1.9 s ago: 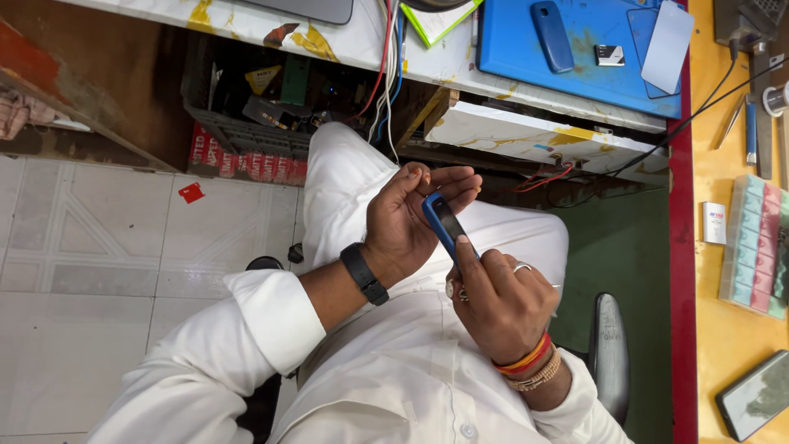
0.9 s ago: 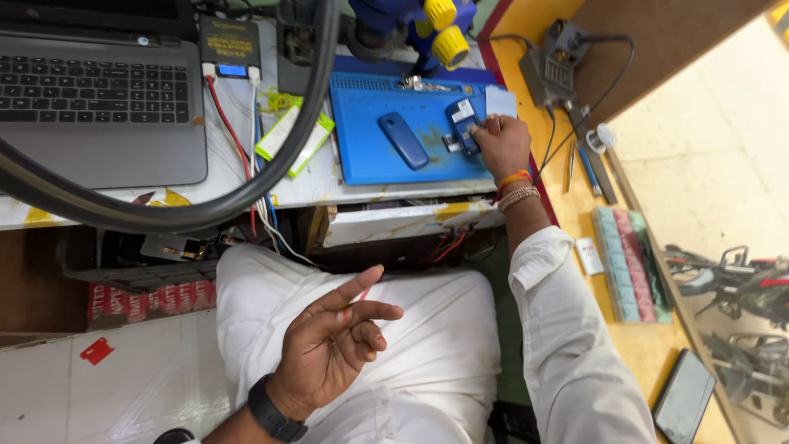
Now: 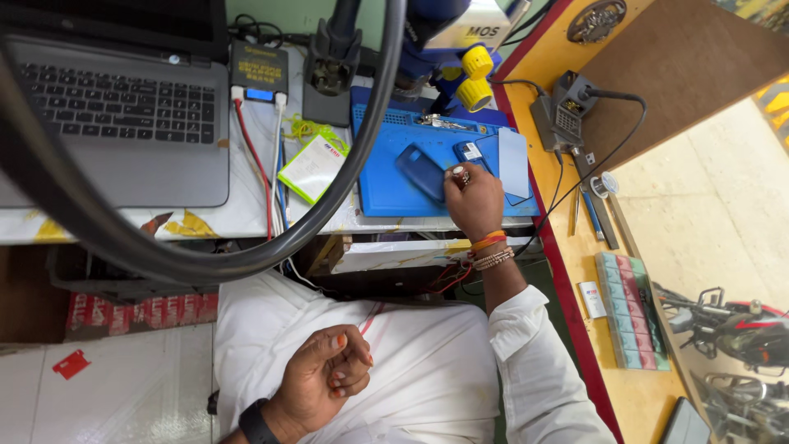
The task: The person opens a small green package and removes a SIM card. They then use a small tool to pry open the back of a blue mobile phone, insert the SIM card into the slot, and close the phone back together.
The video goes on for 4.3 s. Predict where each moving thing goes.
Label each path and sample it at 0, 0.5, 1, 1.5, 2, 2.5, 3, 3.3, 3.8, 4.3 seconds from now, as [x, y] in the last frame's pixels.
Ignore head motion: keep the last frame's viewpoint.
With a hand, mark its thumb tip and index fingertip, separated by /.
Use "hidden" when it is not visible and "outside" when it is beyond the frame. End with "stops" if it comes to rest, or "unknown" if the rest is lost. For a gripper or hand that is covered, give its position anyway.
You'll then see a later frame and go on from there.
blue mobile phone body: [471, 155] [471, 155] [471, 155] [471, 155] [480, 180] [498, 180] [367, 325] [357, 359] [356, 360] [364, 372]
blue phone back cover: [422, 171] [425, 191] stops
small brown-handled screwdriver: [460, 176] [459, 264] [434, 365] [442, 357] [438, 358] [462, 331] [480, 346] [476, 432] [442, 397] [426, 412]
left hand: [338, 335]/[357, 364] [332, 302]/[334, 323] [472, 118]/[474, 158] [501, 135]/[493, 160] [483, 176]/[516, 173] [498, 200]/[524, 165] [378, 343]/[374, 299] [368, 395]/[362, 328] [363, 392]/[362, 334] [376, 395]/[375, 344]
right hand: [445, 175]/[449, 174] [437, 264]/[445, 252] [417, 371]/[420, 353] [427, 362]/[429, 347] [430, 366]/[431, 350] [445, 341]/[450, 320] [475, 357]/[498, 337] [465, 427]/[507, 424] [436, 397]/[463, 384] [409, 429]/[430, 398]

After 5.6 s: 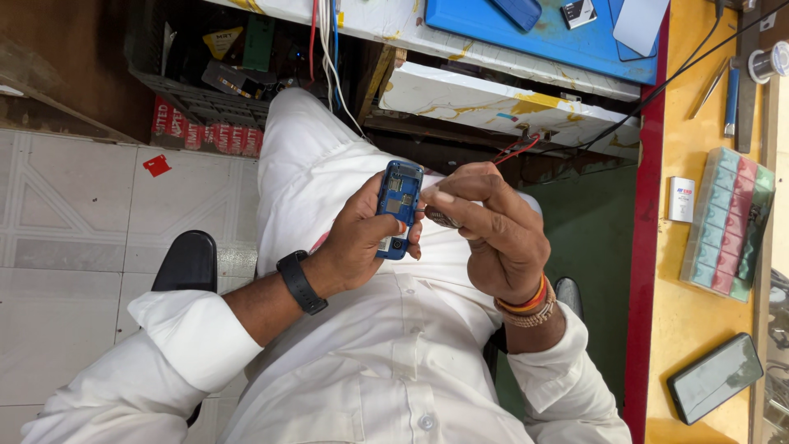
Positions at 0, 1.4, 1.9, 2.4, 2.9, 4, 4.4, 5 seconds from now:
small brown-handled screwdriver: [440, 215] [450, 210] [442, 212] [452, 209] [436, 208] [477, 194] [459, 204] [432, 217]
left hand: [401, 229]/[416, 180] [403, 233]/[419, 173] [401, 231]/[417, 175] [401, 229]/[415, 178] [401, 226]/[414, 168] [393, 184]/[408, 189] [381, 176]/[397, 184] [387, 180]/[403, 189]
right hand: [449, 229]/[437, 205] [439, 233]/[437, 203] [436, 231]/[445, 193] [442, 217]/[449, 182] [427, 212]/[443, 177] [463, 205]/[520, 163] [443, 213]/[483, 181] [411, 232]/[444, 202]

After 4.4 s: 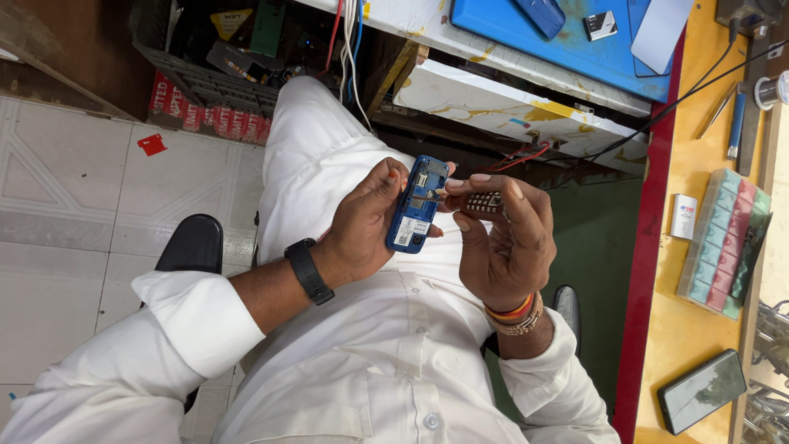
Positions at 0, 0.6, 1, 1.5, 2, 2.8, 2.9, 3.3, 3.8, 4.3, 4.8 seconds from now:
blue mobile phone body: [418, 205] [418, 210] [421, 228] [426, 223] [426, 221] [426, 221] [426, 222] [420, 230] [396, 267] [391, 220] [396, 237]
small brown-handled screwdriver: [478, 203] [451, 215] [453, 221] [452, 221] [466, 227] [462, 227] [456, 229] hidden hidden hidden hidden
left hand: [396, 171]/[411, 180] [401, 175]/[415, 185] [409, 185]/[421, 204] [411, 183]/[444, 186] [408, 183]/[420, 196] [411, 184]/[429, 193] [412, 186]/[424, 199] [411, 196]/[433, 195] [400, 212]/[426, 197] [399, 216]/[414, 195] [409, 215]/[422, 194]
right hand: [459, 212]/[508, 181] [426, 228]/[466, 200] [446, 228]/[458, 196] [433, 262]/[460, 217] [458, 250]/[482, 203] [446, 250]/[474, 204] [436, 256]/[467, 210] [437, 243]/[441, 212] [430, 260]/[424, 242] [404, 256]/[399, 247] [391, 253]/[391, 237]

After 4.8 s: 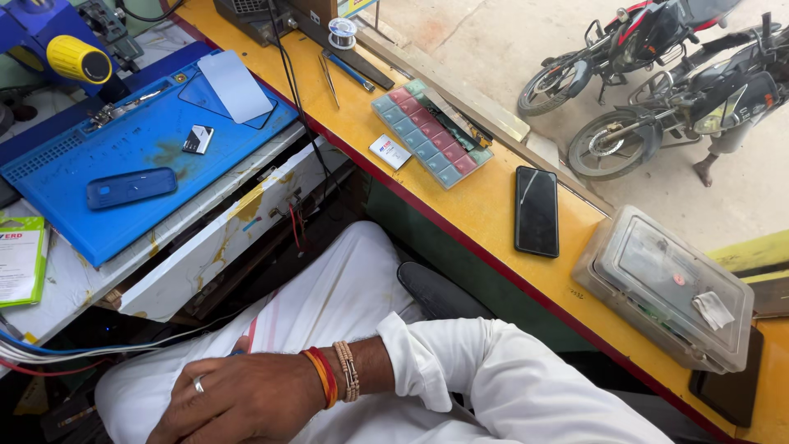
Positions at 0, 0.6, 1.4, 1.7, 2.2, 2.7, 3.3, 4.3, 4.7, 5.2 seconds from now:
blue mobile phone body: [243, 412] [260, 422] [230, 398] [230, 394] [232, 388] [222, 387] [224, 385] [222, 387] [214, 392] [254, 275]
small brown-handled screwdriver: hidden hidden outside [171, 432] [170, 428] [165, 432] [168, 427] [168, 399] [187, 372] [309, 282]
left hand: [234, 386]/[230, 357] [256, 405]/[248, 377] [192, 394]/[211, 387] [193, 389]/[208, 369] [188, 380]/[214, 383] [176, 388]/[198, 380] [176, 383]/[204, 383] [170, 385]/[210, 384] [165, 394]/[198, 390] [227, 270]/[236, 277]
right hand: outside [214, 417]/outside outside/[140, 429] [188, 433]/[142, 429] [191, 439]/[139, 435] [183, 436]/[127, 442] [184, 427]/[121, 443] [190, 393]/[136, 387] [201, 374]/[156, 352] [283, 300]/[280, 296]

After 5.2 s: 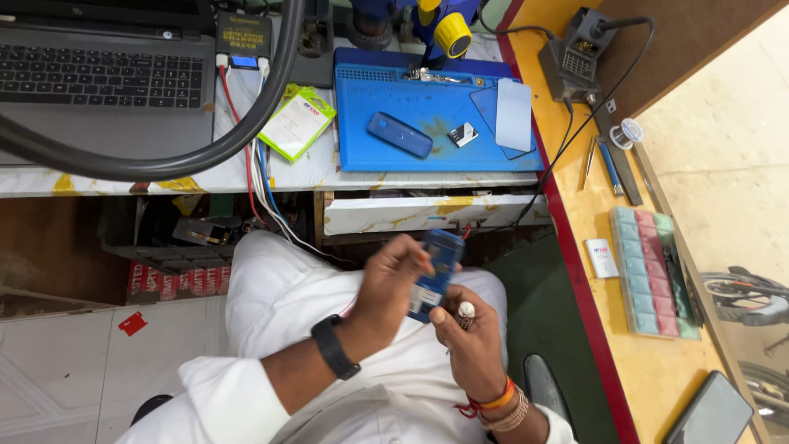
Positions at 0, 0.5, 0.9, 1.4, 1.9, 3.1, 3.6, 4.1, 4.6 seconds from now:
blue mobile phone body: [435, 274] [475, 274] [444, 283] [371, 341] [337, 374] [359, 382] stops
small brown-handled screwdriver: [465, 313] [498, 307] [473, 314] [415, 360] [409, 378] [397, 366] [369, 356] [371, 346] [378, 346]
left hand: [428, 257]/[427, 266] [440, 137]/[428, 129] [424, 209]/[421, 201] [374, 324]/[387, 302] [343, 345]/[354, 331] [366, 354]/[376, 341] stops
right hand: [435, 309]/[433, 303] [471, 300]/[469, 305] [443, 312]/[441, 309] [379, 381]/[380, 369] [388, 373]/[401, 351] [384, 388]/[405, 353] [386, 371]/[372, 350] [382, 357]/[368, 338] [387, 340]/[368, 332]

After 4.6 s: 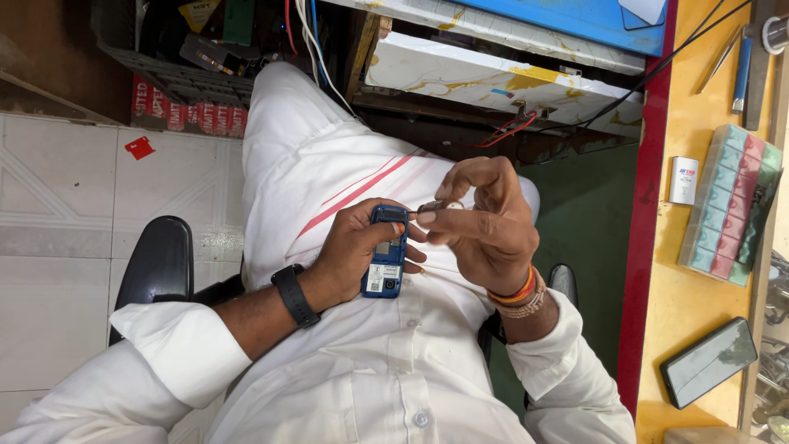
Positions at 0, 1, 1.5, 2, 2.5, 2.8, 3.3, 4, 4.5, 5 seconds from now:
small brown-handled screwdriver: [435, 211] [439, 206] [432, 209] [448, 199] [440, 206] [436, 209] [424, 219] [399, 210] [397, 223] [399, 206]
left hand: [400, 225]/[412, 216] [400, 227]/[413, 210] [398, 226]/[412, 207] [396, 223]/[411, 204] [401, 228]/[416, 203] [401, 228]/[416, 204] [401, 227]/[417, 205] [406, 224]/[422, 204] stops
right hand: [446, 207]/[429, 191] [445, 215]/[445, 182] [423, 214]/[439, 182] [444, 205]/[472, 171] [421, 215]/[468, 173] [416, 216]/[458, 177] [402, 225]/[433, 196] [394, 221]/[381, 203] [391, 233]/[386, 199] [408, 215]/[395, 188]

